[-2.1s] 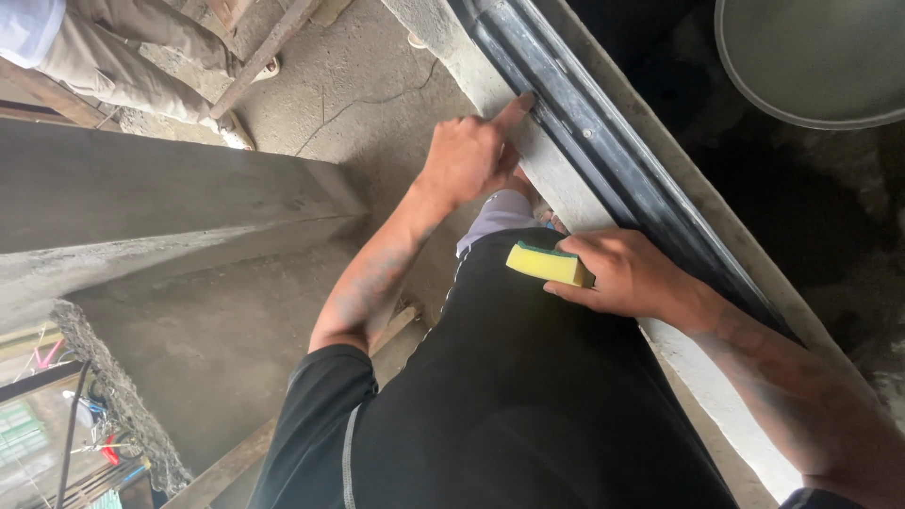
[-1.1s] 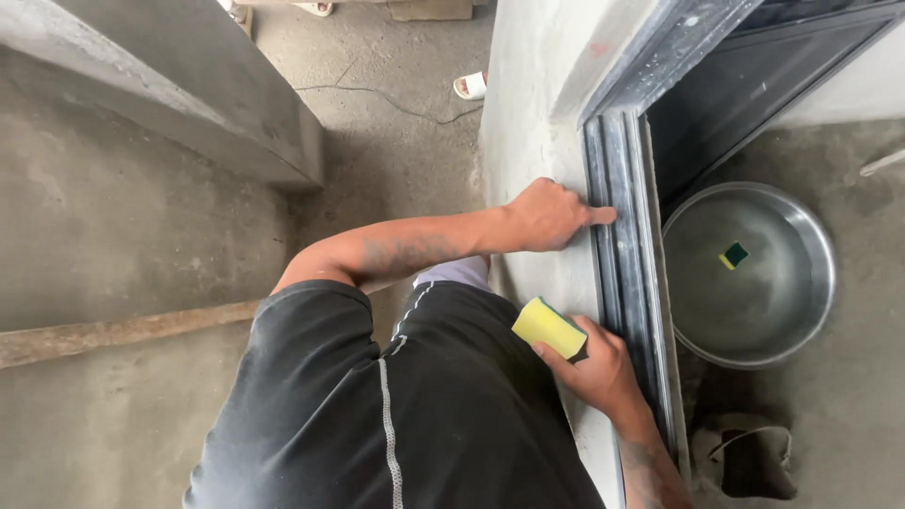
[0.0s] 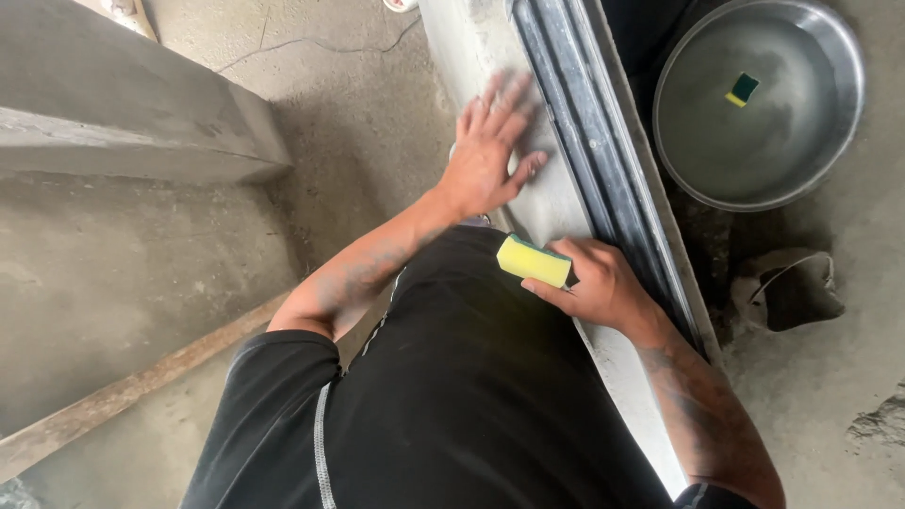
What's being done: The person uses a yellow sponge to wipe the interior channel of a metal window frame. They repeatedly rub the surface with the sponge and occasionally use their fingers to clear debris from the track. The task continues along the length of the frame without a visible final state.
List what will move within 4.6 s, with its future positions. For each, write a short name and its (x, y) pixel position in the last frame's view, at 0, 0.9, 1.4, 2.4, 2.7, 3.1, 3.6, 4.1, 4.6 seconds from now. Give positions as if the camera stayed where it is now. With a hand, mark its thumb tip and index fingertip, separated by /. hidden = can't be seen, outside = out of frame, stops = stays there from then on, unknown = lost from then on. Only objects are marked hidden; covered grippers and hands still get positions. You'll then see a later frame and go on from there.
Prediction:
yellow sponge with green scouring side: (534, 263) (693, 210) (709, 207) (695, 203) (689, 202) (688, 199) (694, 200) (687, 202) (678, 203)
left hand: (547, 155)/(543, 105) (538, 167)/(539, 107) (542, 172)/(548, 112) (535, 117)/(536, 109) (531, 154)/(571, 145) (508, 115)/(556, 97) (503, 77)/outside (508, 72)/(558, 8) (497, 67)/(570, 38)
right hand: (527, 283)/(553, 253) (696, 227)/(701, 190) (723, 220)/(731, 178) (702, 216)/(720, 178) (698, 213)/(718, 173) (692, 213)/(709, 177) (698, 210)/(704, 178) (694, 212)/(707, 176) (679, 214)/(690, 184)

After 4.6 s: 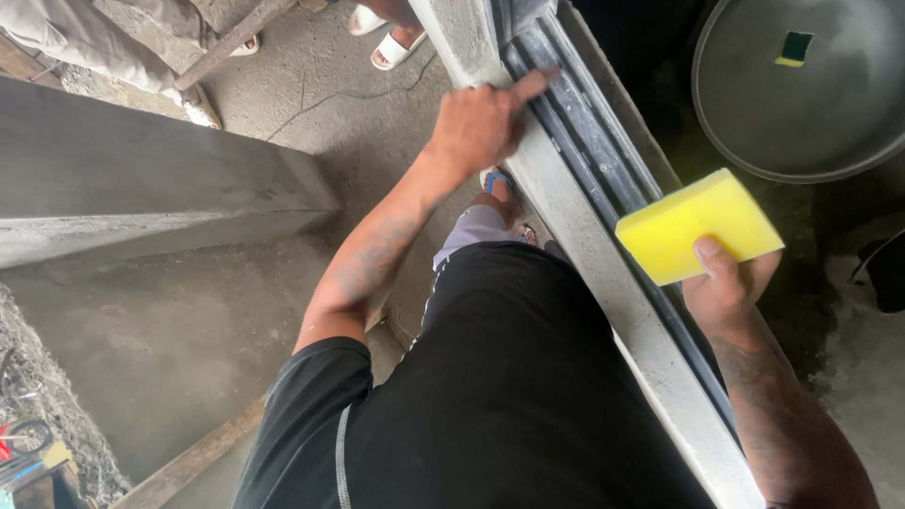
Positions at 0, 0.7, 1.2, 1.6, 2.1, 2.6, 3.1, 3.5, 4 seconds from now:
yellow sponge with green scouring side: (699, 226) (640, 253) (651, 271) (678, 270) (839, 303) (819, 324) (829, 333) (825, 332) (831, 329)
left hand: (496, 116)/(562, 77) (615, 269)/(622, 243) (614, 283)/(619, 268) (615, 282)/(608, 284) (524, 64)/(519, 70) (519, 75)/(530, 62) (512, 84)/(530, 78) (528, 97)/(552, 109) (542, 100)/(555, 112)
right hand: (700, 238)/(709, 205) (675, 274)/(636, 227) (674, 282)/(627, 247) (710, 285)/(664, 234) (869, 310)/(867, 276) (805, 331)/(794, 324) (886, 365)/(841, 302) (864, 348)/(837, 301) (898, 350)/(854, 284)

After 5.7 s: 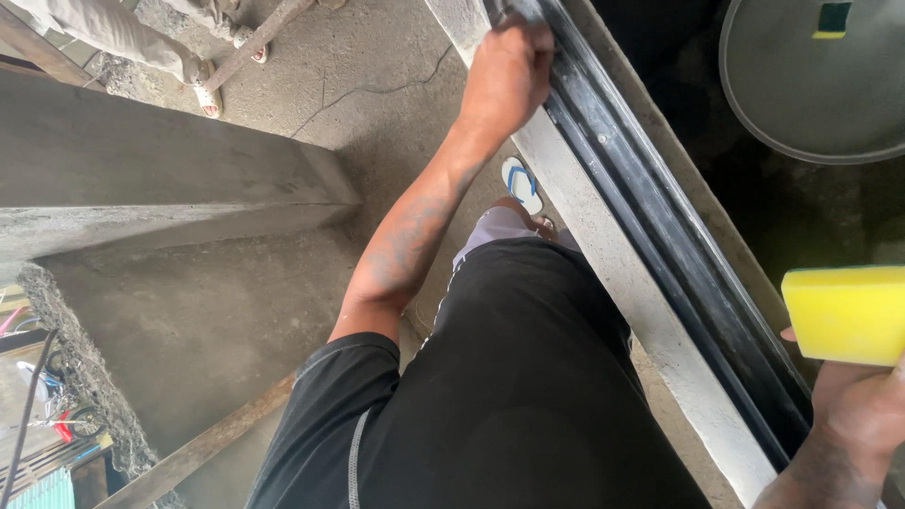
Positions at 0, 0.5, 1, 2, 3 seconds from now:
left hand: (530, 54)/(541, 72) (539, 53)/(548, 55) (546, 47)/(552, 41) (530, 97)/(534, 93) (537, 89)/(535, 85)

